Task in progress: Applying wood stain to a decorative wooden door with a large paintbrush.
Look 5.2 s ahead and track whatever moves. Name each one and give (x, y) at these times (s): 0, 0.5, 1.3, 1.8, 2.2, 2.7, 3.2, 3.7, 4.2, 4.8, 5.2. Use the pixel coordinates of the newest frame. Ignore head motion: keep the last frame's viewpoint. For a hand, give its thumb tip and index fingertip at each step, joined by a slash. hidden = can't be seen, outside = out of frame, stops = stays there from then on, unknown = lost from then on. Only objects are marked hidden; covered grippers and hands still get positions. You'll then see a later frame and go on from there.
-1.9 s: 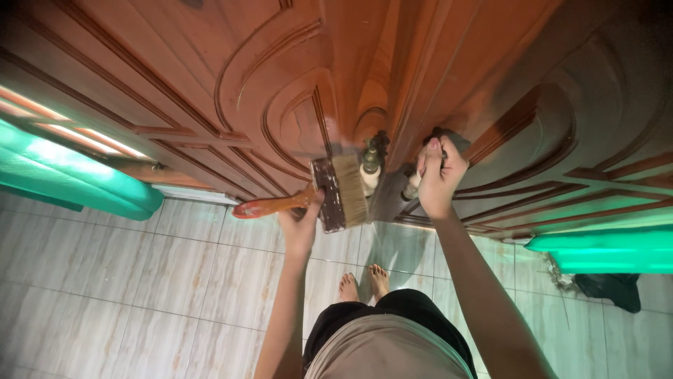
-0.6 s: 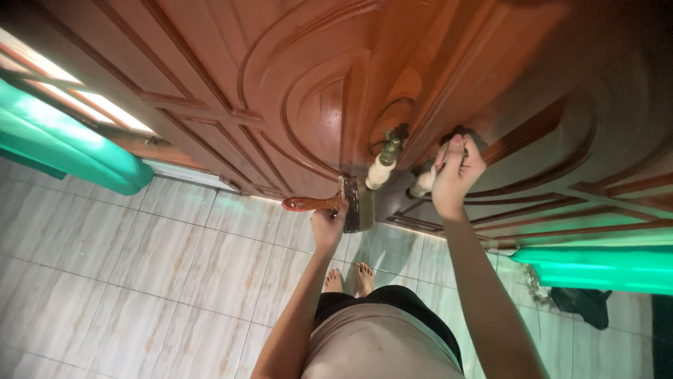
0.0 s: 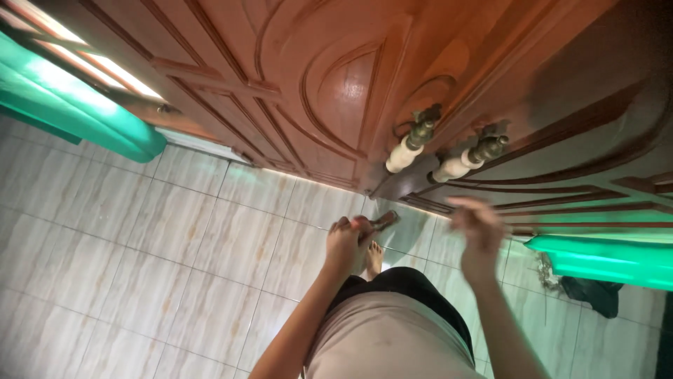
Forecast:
wide paintbrush with red-orange handle: (373, 225) (403, 234) (413, 220) (427, 214) (408, 225) (396, 217) (393, 221) (390, 227) (396, 220) (394, 221) (370, 224)
left hand: (376, 236)/(368, 233) (384, 240)/(388, 225) (376, 158)/(383, 157) (365, 157)/(374, 159) (364, 169)/(379, 158) (394, 168)/(381, 158) (396, 168)/(384, 158) (395, 171)/(386, 158) (401, 174)/(387, 160) (361, 219)/(356, 215) (366, 230)/(375, 227)
right hand: (467, 224)/(457, 204) (394, 240)/(403, 233) (435, 254)/(435, 249) (444, 258)/(444, 249) (430, 242)/(428, 235) (415, 239)/(411, 236) (405, 244)/(404, 242) (398, 245)/(398, 243) (405, 244)/(404, 241) (406, 243)/(405, 241) (377, 255)/(378, 252)

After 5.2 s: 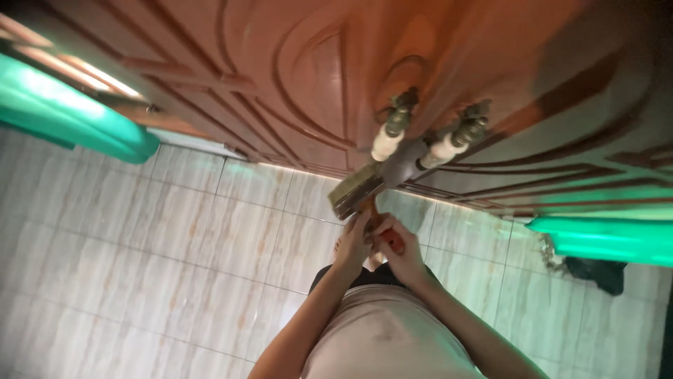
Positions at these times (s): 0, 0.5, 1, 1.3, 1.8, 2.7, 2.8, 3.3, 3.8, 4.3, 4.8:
wide paintbrush with red-orange handle: (369, 207) (355, 204) (357, 189) (358, 187) (374, 195) (369, 199) (363, 194) (374, 198) (384, 205) (345, 227) (402, 220)
left hand: (365, 213)/(375, 210) (344, 207)/(350, 212) (357, 187)/(354, 189) (359, 184)/(342, 194) (374, 195)/(349, 197) (369, 206)/(365, 216) (361, 199)/(362, 211) (373, 203)/(366, 215) (378, 208)/(370, 218) (348, 234)/(357, 239) (415, 242)/(423, 222)
right hand: (378, 238)/(378, 234) (480, 176)/(481, 176) (483, 103)/(472, 127) (475, 102)/(467, 131) (477, 101)/(469, 129) (489, 94)/(480, 124) (492, 94)/(481, 124) (496, 99)/(487, 132) (498, 104)/(490, 136) (455, 237)/(466, 222) (420, 282)/(442, 241)

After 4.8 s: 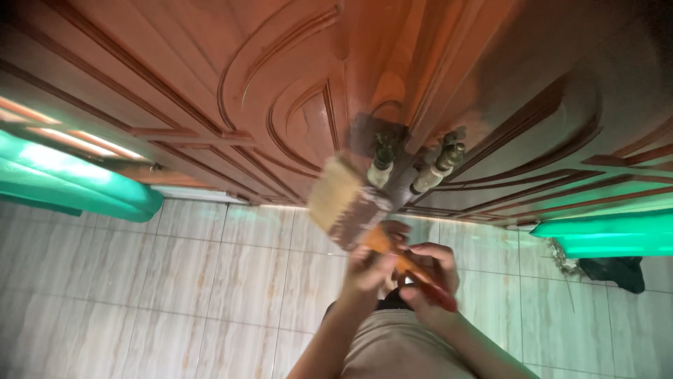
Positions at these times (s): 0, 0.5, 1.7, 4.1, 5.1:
wide paintbrush with red-orange handle: (376, 238) (530, 191) (560, 89) hidden outside
left hand: (388, 255)/(394, 237) (380, 236)/(392, 230) (356, 153)/(365, 159) (304, 116)/(313, 130) (324, 136)/(336, 148)
right hand: (400, 292)/(415, 251) (547, 244)/(533, 237) (615, 150)/(585, 147) unknown

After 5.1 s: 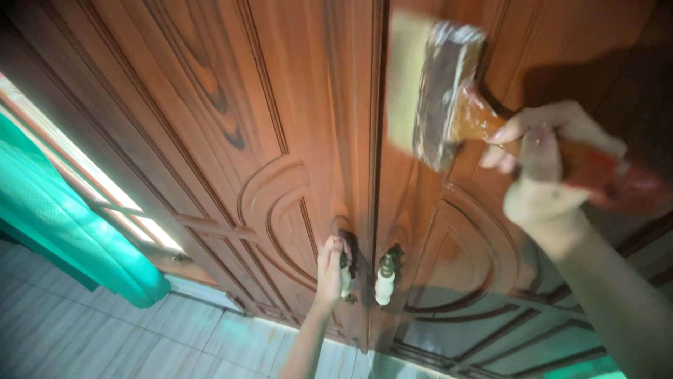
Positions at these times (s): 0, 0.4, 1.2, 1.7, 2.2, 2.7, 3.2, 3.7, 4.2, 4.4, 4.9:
wide paintbrush with red-orange handle: (478, 118) (451, 202) (421, 267) (393, 299) (386, 315) (367, 328) (399, 350) (448, 372) (465, 366) (476, 375) (433, 233)
left hand: (338, 242)/(346, 252) (340, 243)/(349, 253) (352, 247)/(361, 258) (359, 250)/(367, 262) (360, 253)/(364, 265) (357, 249)/(364, 260) (349, 244)/(357, 253) (350, 261)/(356, 269) (386, 264)/(397, 274) (390, 269)/(397, 266) (321, 224)/(327, 209)
right hand: (535, 132)/(501, 141) (473, 221)/(464, 221) (434, 297)/(428, 295) (389, 333)/(388, 327) (381, 345)/(380, 339) (366, 350)/(366, 343) (398, 367)/(399, 362) outside outside/(465, 378) outside (444, 267)/(435, 262)

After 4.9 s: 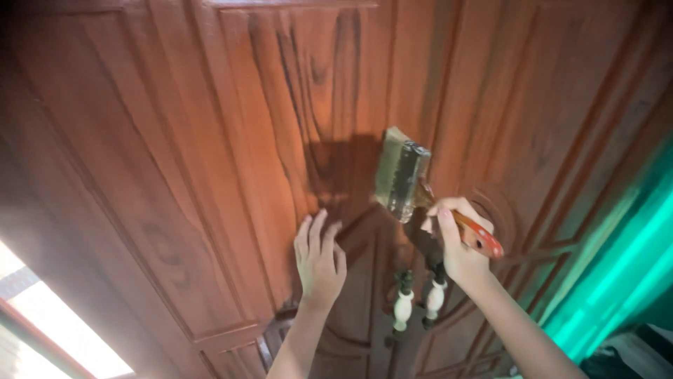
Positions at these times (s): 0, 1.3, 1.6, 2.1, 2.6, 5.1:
wide paintbrush with red-orange handle: (427, 196) (468, 43) (458, 25) (440, 42) (442, 69) hidden
left hand: (336, 246)/(339, 228) (327, 235)/(319, 210) (330, 237)/(323, 211) (331, 238)/(324, 212) (330, 240)/(325, 215) (321, 240)/(310, 208)
right hand: (445, 210)/(436, 215) (511, 16)/(493, 48) outside/(491, 38) (484, 17)/(475, 48) (491, 31)/(477, 63) unknown

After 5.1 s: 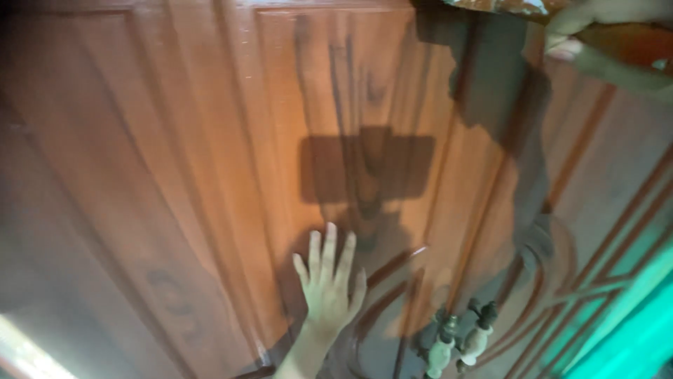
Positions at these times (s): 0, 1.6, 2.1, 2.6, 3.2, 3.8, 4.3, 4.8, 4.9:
wide paintbrush with red-orange handle: hidden hidden (352, 122) (365, 161) (375, 224) hidden hidden (383, 314) (400, 300)
left hand: (362, 271)/(351, 236) (214, 247)/(204, 205) (207, 268)/(212, 225) (194, 267)/(203, 228) (186, 270)/(197, 228) (190, 268)/(207, 227) (189, 266)/(205, 228) (241, 272)/(224, 222) (242, 269)/(223, 223)

